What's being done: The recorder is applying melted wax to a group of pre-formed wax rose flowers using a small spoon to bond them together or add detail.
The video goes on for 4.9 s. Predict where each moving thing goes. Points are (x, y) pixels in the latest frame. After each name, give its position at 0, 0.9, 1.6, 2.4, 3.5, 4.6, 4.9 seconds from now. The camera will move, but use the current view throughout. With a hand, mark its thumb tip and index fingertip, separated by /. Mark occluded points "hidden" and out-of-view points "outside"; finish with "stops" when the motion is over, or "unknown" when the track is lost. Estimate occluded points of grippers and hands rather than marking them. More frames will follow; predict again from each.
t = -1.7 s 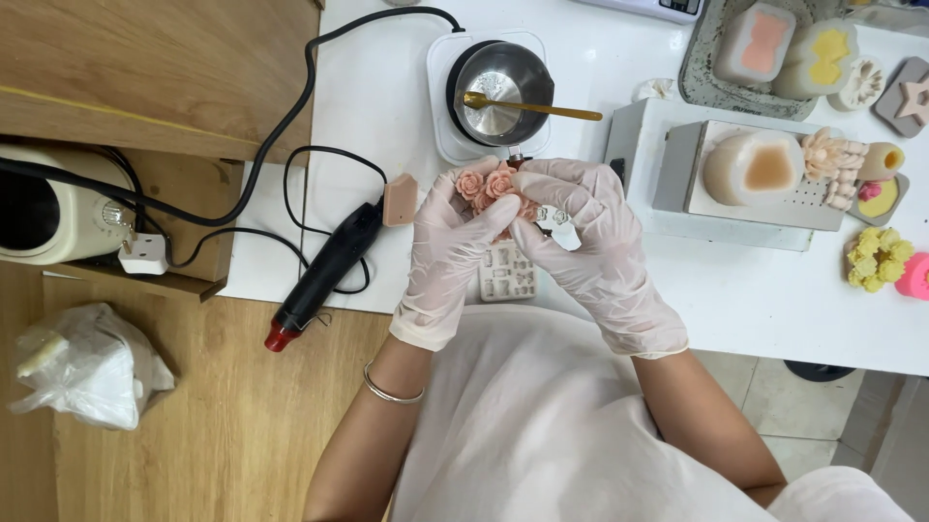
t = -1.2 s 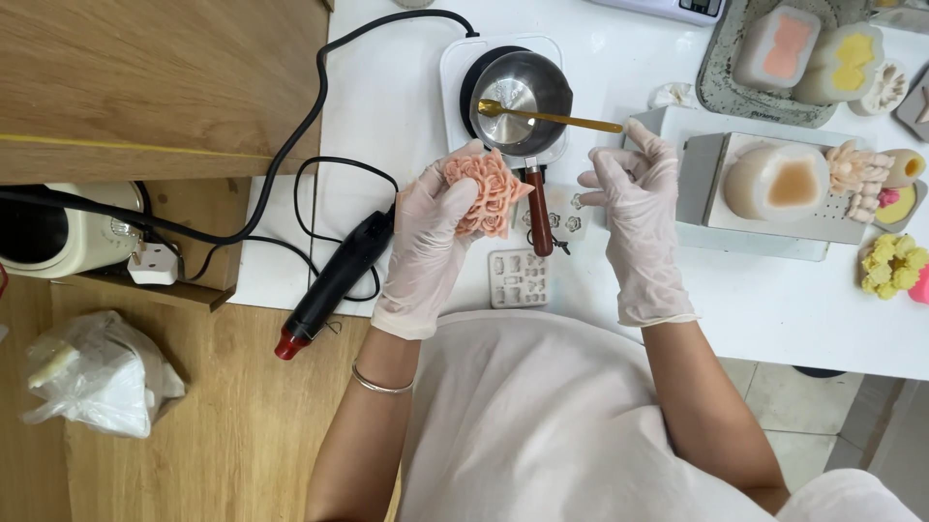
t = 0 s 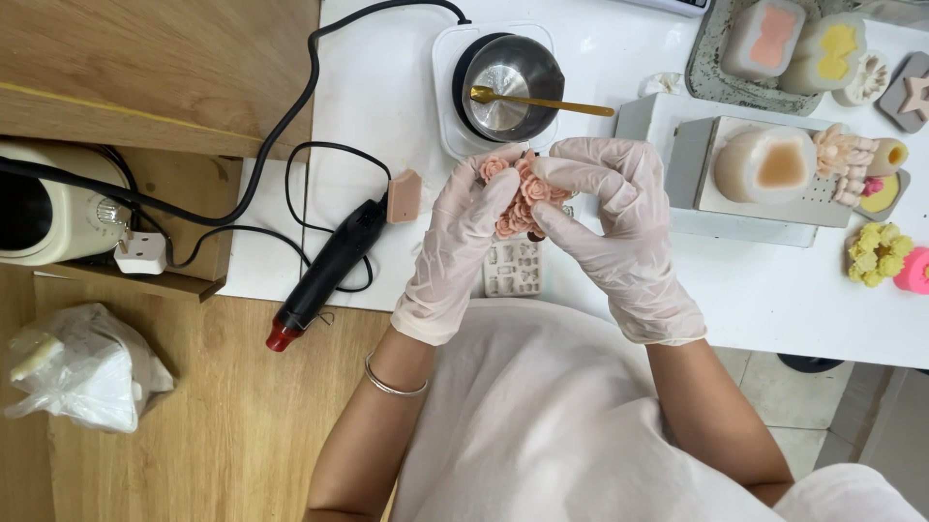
pink wax rose cluster: (518, 194) (512, 202) (509, 195) (577, 238) (564, 221) (495, 142) (494, 140)
long gold spoon: (541, 103) (541, 103) (541, 103) (547, 101) (593, 86) (688, 114) (677, 105)
left hand: (507, 177)/(520, 153) (511, 192)/(508, 166) (521, 195)/(499, 151) (581, 239)/(557, 188) (571, 224)/(553, 175) (516, 179)/(472, 73) (504, 162)/(474, 79)
right hand: (534, 212)/(548, 179) (524, 226)/(532, 184) (528, 222)/(550, 162) (591, 96)/(589, 68) (674, 45)/(631, 65) (853, 77)/(772, 123) (909, 60)/(815, 104)

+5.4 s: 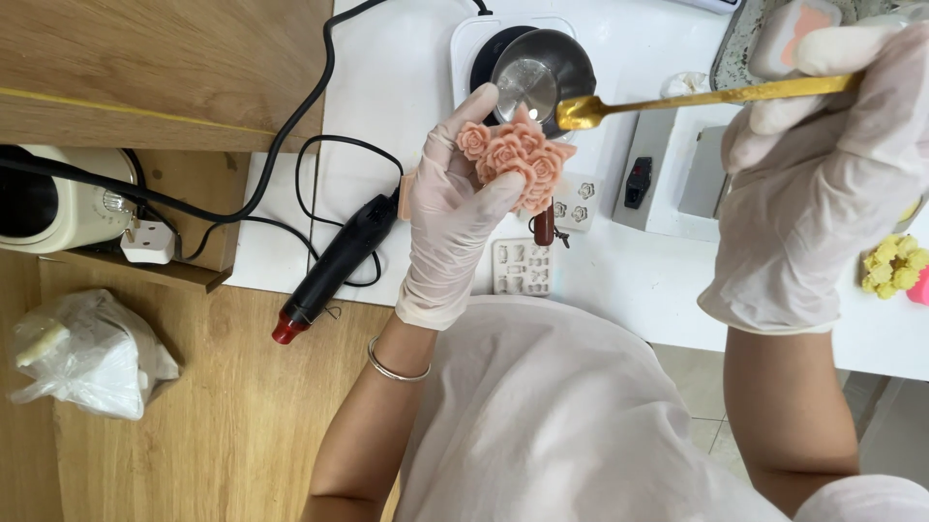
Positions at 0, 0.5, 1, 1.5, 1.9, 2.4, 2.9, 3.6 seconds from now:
pink wax rose cluster: (517, 160) (498, 159) (511, 157) (517, 154) (517, 153) (515, 152) (506, 159) (539, 212)
long gold spoon: (711, 97) (701, 75) (719, 122) (718, 157) (707, 182) (703, 184) (699, 71) (604, 97)
left hand: (526, 177)/(493, 92) (500, 172)/(473, 106) (523, 190)/(480, 101) (539, 196)/(494, 102) (530, 191)/(486, 101) (530, 192)/(485, 98) (504, 153)/(486, 106) (545, 215)/(524, 166)
right hand: (898, 56)/(807, 80) (810, 92)/(756, 89) (906, 125)/(813, 138) (827, 130)/(814, 148) (797, 173)/(782, 189) (882, 229)/(795, 207) (831, 54)/(769, 71) (676, 62)/(638, 78)

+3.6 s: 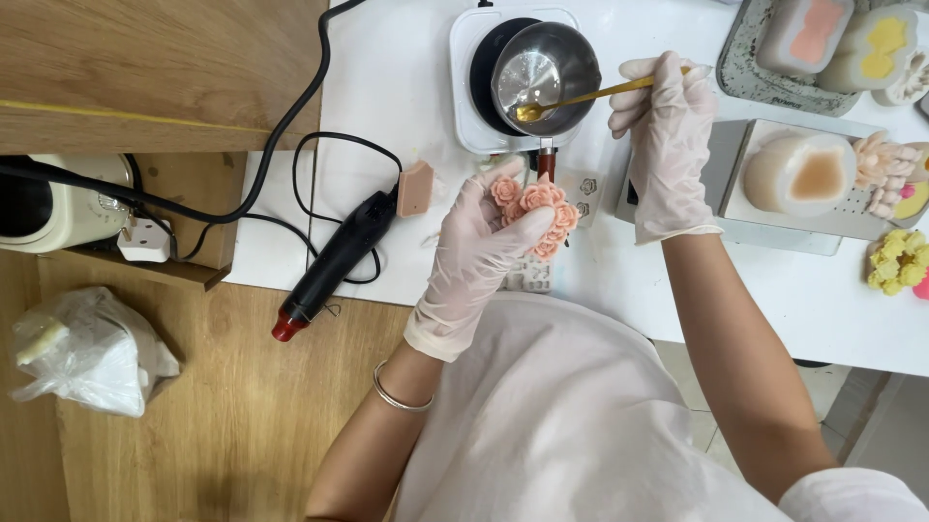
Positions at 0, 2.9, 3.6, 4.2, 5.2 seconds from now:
pink wax rose cluster: (536, 212) (549, 182) (535, 195) (514, 177) (466, 127)
long gold spoon: (602, 93) (850, 43) (642, 87) (641, 82) (629, 80)
left hand: (541, 215)/(520, 164) (593, 243)/(557, 82) (565, 253)/(560, 114) (550, 229)/(533, 124) (506, 155)/(433, 76)
right hand: (676, 56)/(637, 73) outside/(921, 103) (719, 80)/(685, 88) (711, 70)/(674, 82) (717, 49)/(665, 62)

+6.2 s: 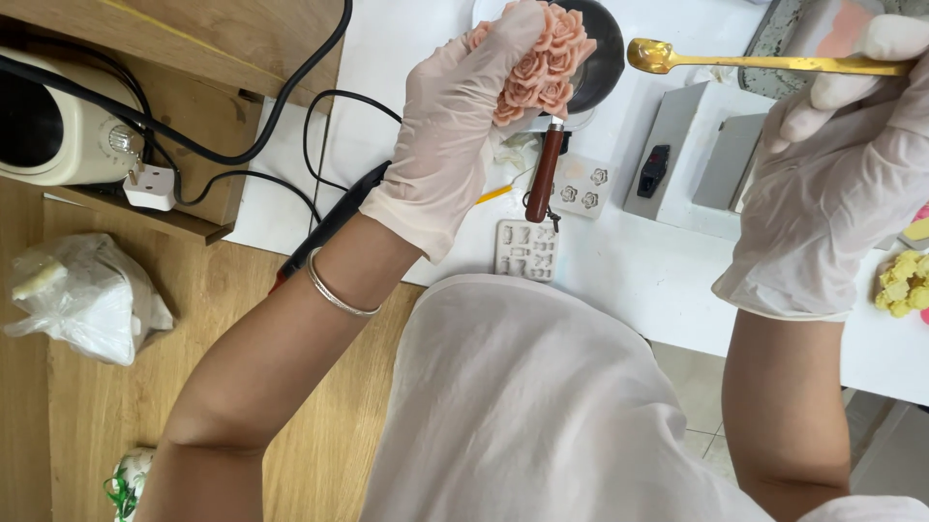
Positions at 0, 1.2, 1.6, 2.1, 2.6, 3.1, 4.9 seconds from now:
pink wax rose cluster: (537, 62) (571, 75) (569, 76) (559, 77) (545, 74) (581, 73) (571, 69)
long gold spoon: (774, 62) (715, 66) (711, 68) (735, 75) (836, 86) (737, 74) hidden
left hand: (521, 22)/(547, 34) (580, 25)/(578, 49) (583, 28)/(584, 55) (572, 39)/(576, 60) (552, 41)/(547, 60) (586, 11)/(596, 47) (579, 32)/(583, 54)
right hand: (922, 79)/(848, 96) (894, 68)/(800, 88) (883, 66)/(787, 99) (911, 76)/(813, 104) (907, 182)/(889, 199) (906, 124)/(829, 142) unknown

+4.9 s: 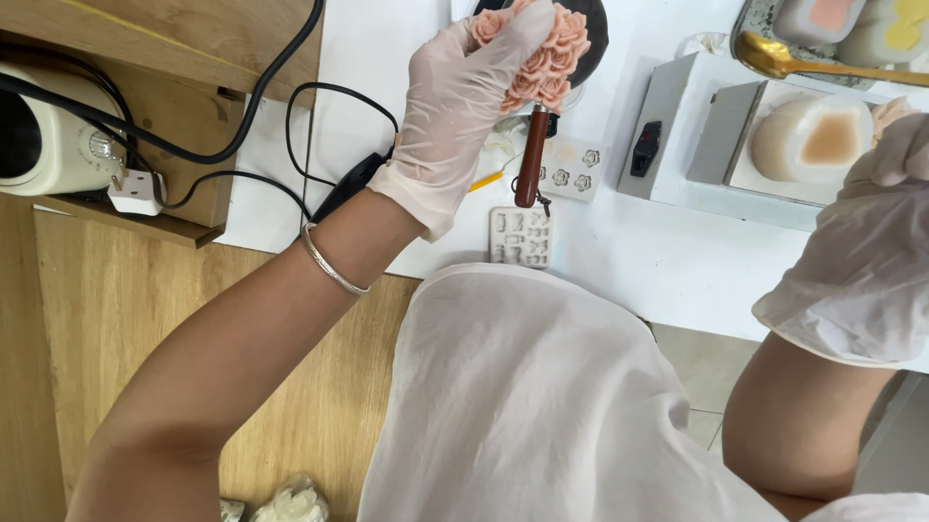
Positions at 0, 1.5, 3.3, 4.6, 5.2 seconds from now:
pink wax rose cluster: (536, 57) (534, 196) (513, 99) (505, 101) (502, 117)
long gold spoon: hidden (598, 54) hidden hidden (748, 75)
left hand: (538, 17)/(549, 40) (537, 186)/(550, 159) (529, 129)/(502, 63) (513, 133)/(490, 60) (511, 119)/(481, 54)

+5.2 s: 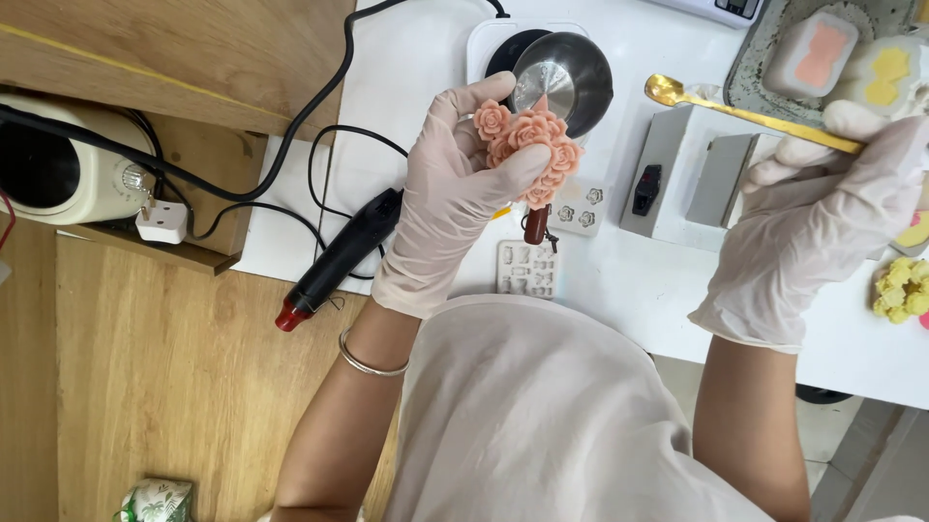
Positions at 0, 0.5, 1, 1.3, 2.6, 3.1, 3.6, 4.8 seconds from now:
long gold spoon: (755, 117) (746, 131) (741, 133) (734, 133) (724, 89) (728, 113) (731, 141) (795, 79)
left hand: (539, 151)/(509, 88) (531, 148)/(519, 93) (565, 186)/(534, 94) (567, 193)/(535, 95) (557, 197)/(540, 105) (569, 190)/(558, 121) (587, 191)/(573, 117) (572, 184)/(552, 99)
right hand: (908, 155)/(827, 154) (885, 157)/(805, 169) (887, 159)/(808, 164) (877, 159)/(797, 162) (876, 69)/(791, 112) unknown

